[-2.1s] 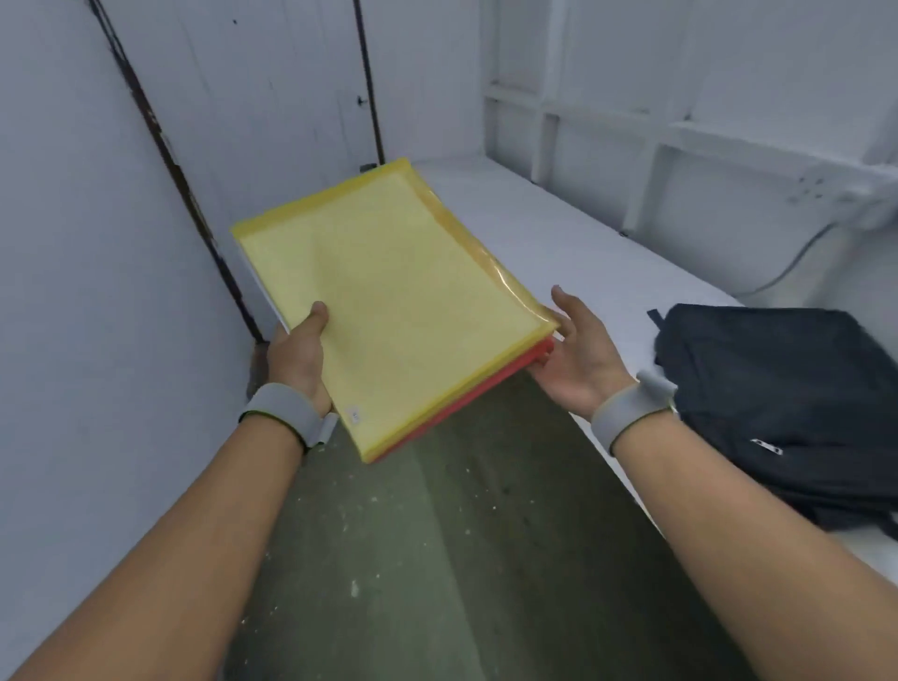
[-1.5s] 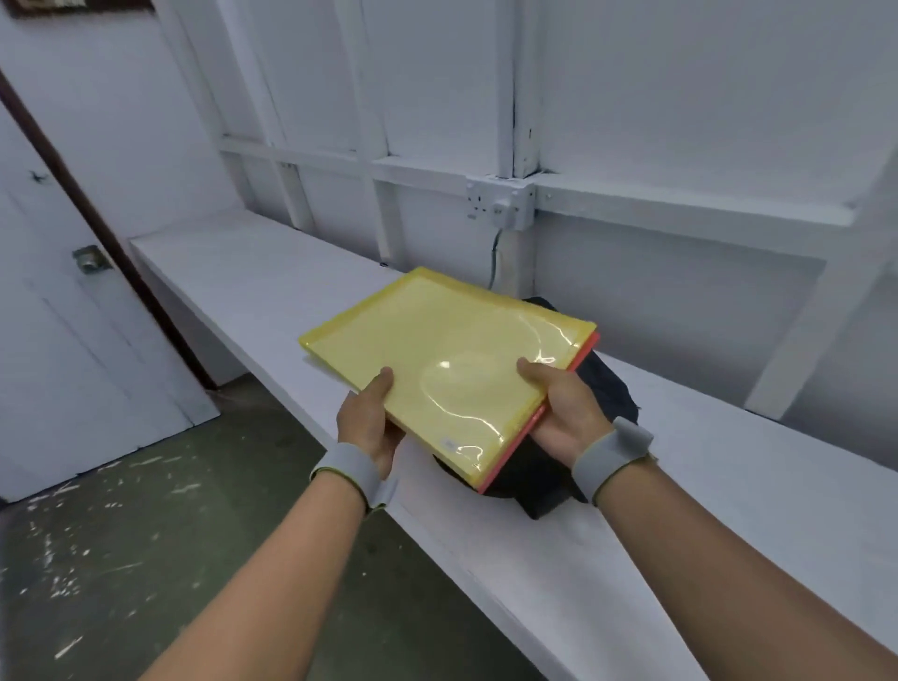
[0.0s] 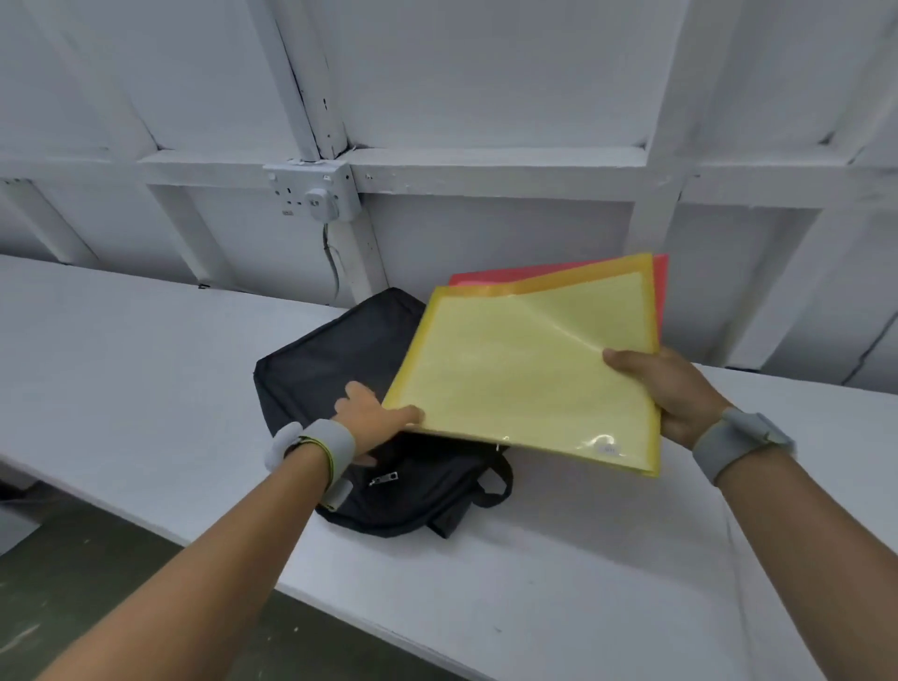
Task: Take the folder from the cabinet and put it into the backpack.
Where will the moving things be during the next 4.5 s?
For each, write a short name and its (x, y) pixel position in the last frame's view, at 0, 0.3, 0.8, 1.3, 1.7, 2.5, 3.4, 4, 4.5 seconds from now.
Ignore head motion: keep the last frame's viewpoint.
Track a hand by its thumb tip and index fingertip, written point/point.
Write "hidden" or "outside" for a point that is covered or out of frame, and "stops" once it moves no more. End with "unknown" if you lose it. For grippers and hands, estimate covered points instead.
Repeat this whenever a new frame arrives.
stack of yellow and red folders: (533, 365) (613, 378) (659, 383) (654, 411) (653, 406) (611, 423) (620, 398) (561, 389) (565, 381)
black backpack: (365, 407) (417, 413) (456, 408) (447, 401) (437, 401) (421, 397) (427, 393) (423, 395) (419, 391)
left hand: (424, 408)/(375, 400) (491, 456)/(468, 447) (511, 365)/(509, 375) (513, 340)/(510, 355) (501, 334)/(492, 348) (501, 329)/(493, 346) (505, 328)/(496, 349) (520, 333)/(511, 347) (522, 324)/(515, 341)
right hand: (605, 355)/(598, 347) (686, 389)/(677, 381) (749, 414)/(735, 406) (762, 431)/(747, 421) (745, 396)/(738, 383) (683, 384)/(671, 375) (703, 373)/(696, 371) (626, 360)/(624, 353) (637, 365)/(635, 362)

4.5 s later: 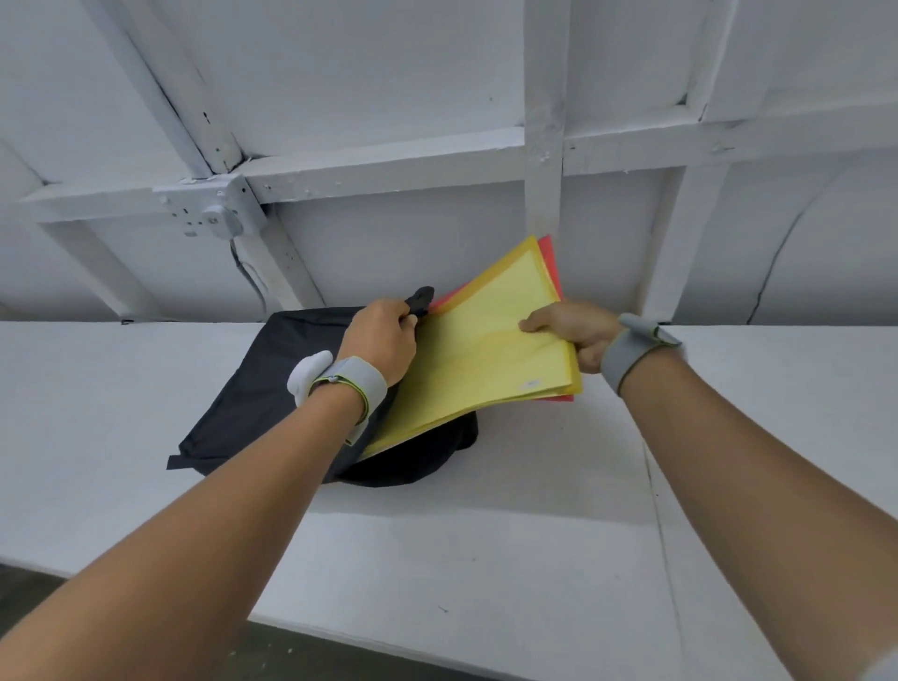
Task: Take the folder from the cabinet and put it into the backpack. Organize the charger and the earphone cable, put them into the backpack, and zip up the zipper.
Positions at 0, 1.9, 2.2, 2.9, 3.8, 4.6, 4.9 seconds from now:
stack of yellow and red folders: (463, 358) hidden (395, 437) hidden hidden hidden hidden
black backpack: (302, 393) (347, 390) (320, 395) (353, 412) stops
left hand: (408, 311)/(406, 329) (444, 299)/(440, 310) (399, 324)/(398, 335) (335, 364)/(347, 376) unknown

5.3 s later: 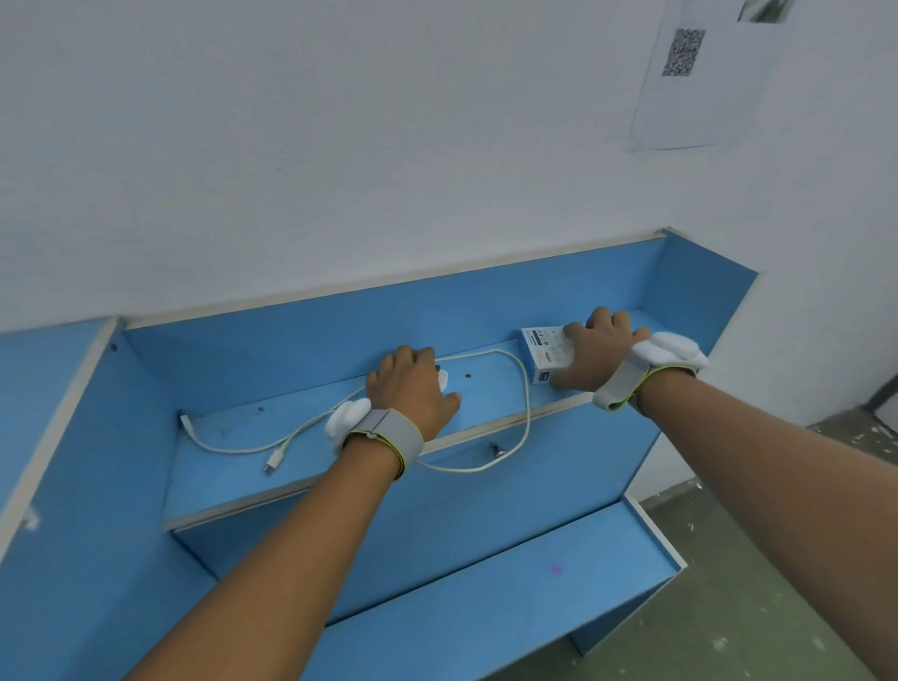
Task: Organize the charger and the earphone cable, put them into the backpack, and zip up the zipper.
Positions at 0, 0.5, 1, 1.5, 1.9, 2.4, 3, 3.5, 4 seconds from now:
white cable: (344, 402) (455, 369) (582, 473) hidden hidden hidden hidden hidden hidden
white charger plug: (438, 379) (450, 374) (847, 425) hidden hidden hidden hidden hidden hidden
white and blue earphone box: (564, 351) (589, 367) outside hidden hidden hidden hidden hidden hidden
left hand: (458, 388)/(429, 351) (462, 365)/(433, 377) (889, 422)/(818, 426) unknown
right hand: (554, 382)/(569, 341) (553, 386)/(601, 346) outside unknown

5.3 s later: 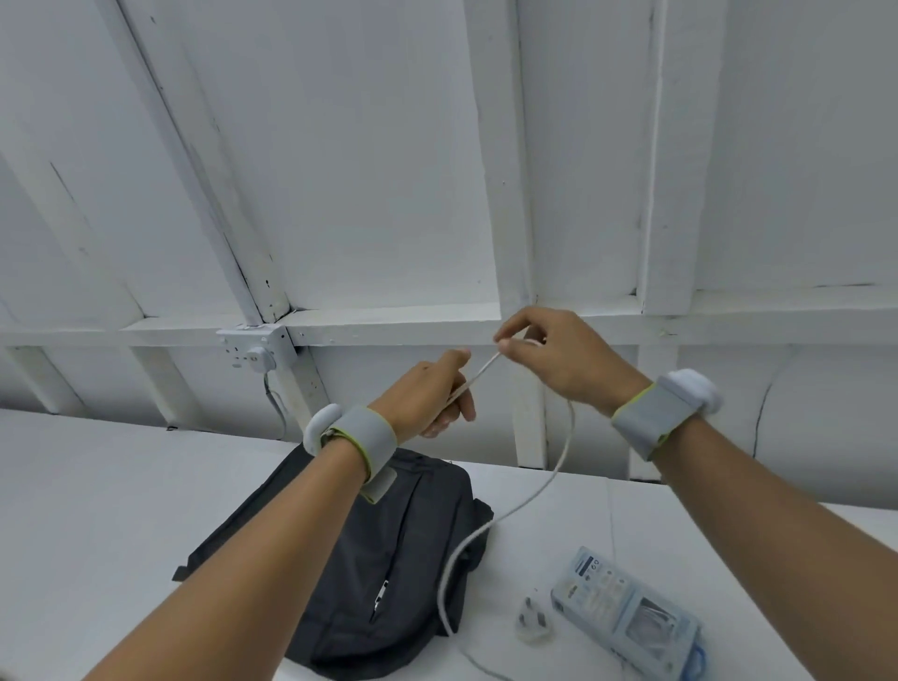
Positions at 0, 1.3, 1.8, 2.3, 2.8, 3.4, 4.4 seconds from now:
white cable: (554, 470) (489, 345) (493, 429) (474, 390) (473, 430) (459, 432) (443, 449)
left hand: (469, 355)/(469, 414) (475, 280)/(493, 307) (502, 397)/(483, 456) (472, 338)/(479, 351) (488, 373)/(471, 451) (450, 385)/(430, 420) (412, 374)/(417, 430)
right hand: (501, 338)/(497, 339) (472, 399)/(473, 419) (514, 425)/(506, 423) (457, 466)/(445, 466) (477, 421)/(474, 431) (459, 392)/(456, 399) (454, 444)/(476, 458)

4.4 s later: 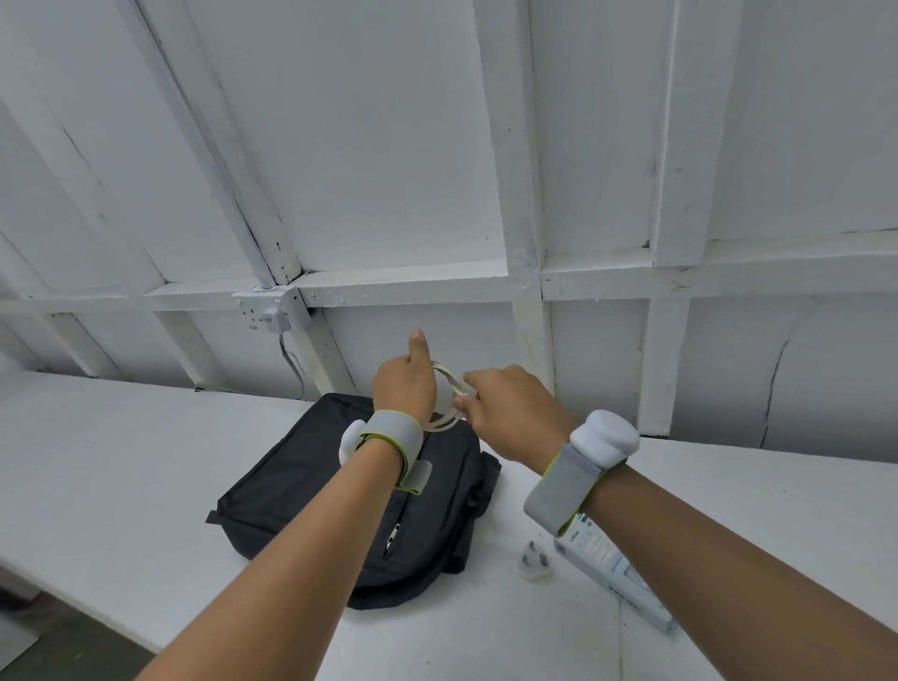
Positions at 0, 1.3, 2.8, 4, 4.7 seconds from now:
black backpack: (358, 498) (286, 470) (280, 474) (297, 475) (283, 471)
white cable: (446, 397) (402, 470) hidden hidden hidden
white charger plug: (533, 563) (533, 563) (394, 447) hidden hidden
white and blue earphone box: (617, 573) (617, 573) (617, 573) (617, 573) (486, 472)
left hand: (415, 326)/(421, 380) (370, 407)/(363, 422) (396, 429)/(393, 437) (446, 465)/(442, 433) (402, 419)/(398, 425)
right hand: (457, 393)/(478, 406) (401, 454)/(413, 451) (437, 462)/(468, 439) (528, 519)/(557, 486) (450, 477)/(492, 414)

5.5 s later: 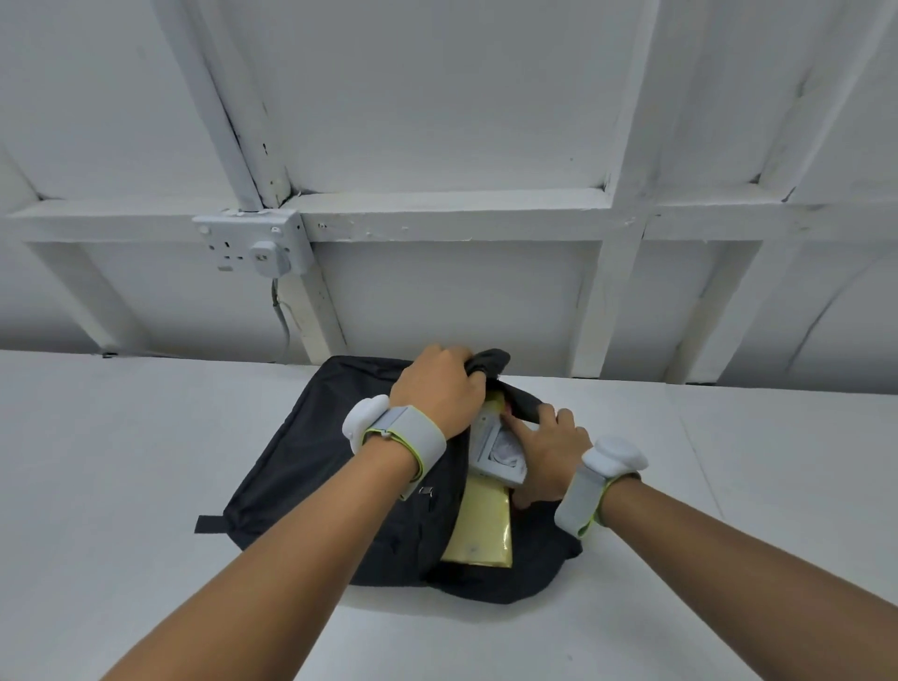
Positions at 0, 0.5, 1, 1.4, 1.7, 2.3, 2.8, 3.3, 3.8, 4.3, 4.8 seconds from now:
black backpack: (393, 477) (389, 478) (405, 482) (413, 475) (413, 484) (413, 489) (405, 478) (418, 471) (422, 468) (437, 475) (438, 479)
left hand: (474, 369)/(472, 376) (512, 384)/(514, 397) (530, 417)/(537, 381) (597, 455)/(556, 463) (503, 362)/(498, 361) (491, 384)/(493, 386) (482, 369)/(479, 372) (581, 393)/(550, 411) (561, 400)/(545, 431) (595, 469)/(604, 493) (593, 484)/(611, 502)
right hand: (513, 494)/(507, 413) (498, 447)/(510, 447) (546, 469)/(551, 445) (578, 419)/(572, 419) (542, 376)/(533, 378) (528, 395)/(520, 401) (581, 384)/(571, 389) (592, 421)/(575, 421) (611, 479)/(600, 478) (605, 473)/(603, 484) (584, 466)/(603, 477)

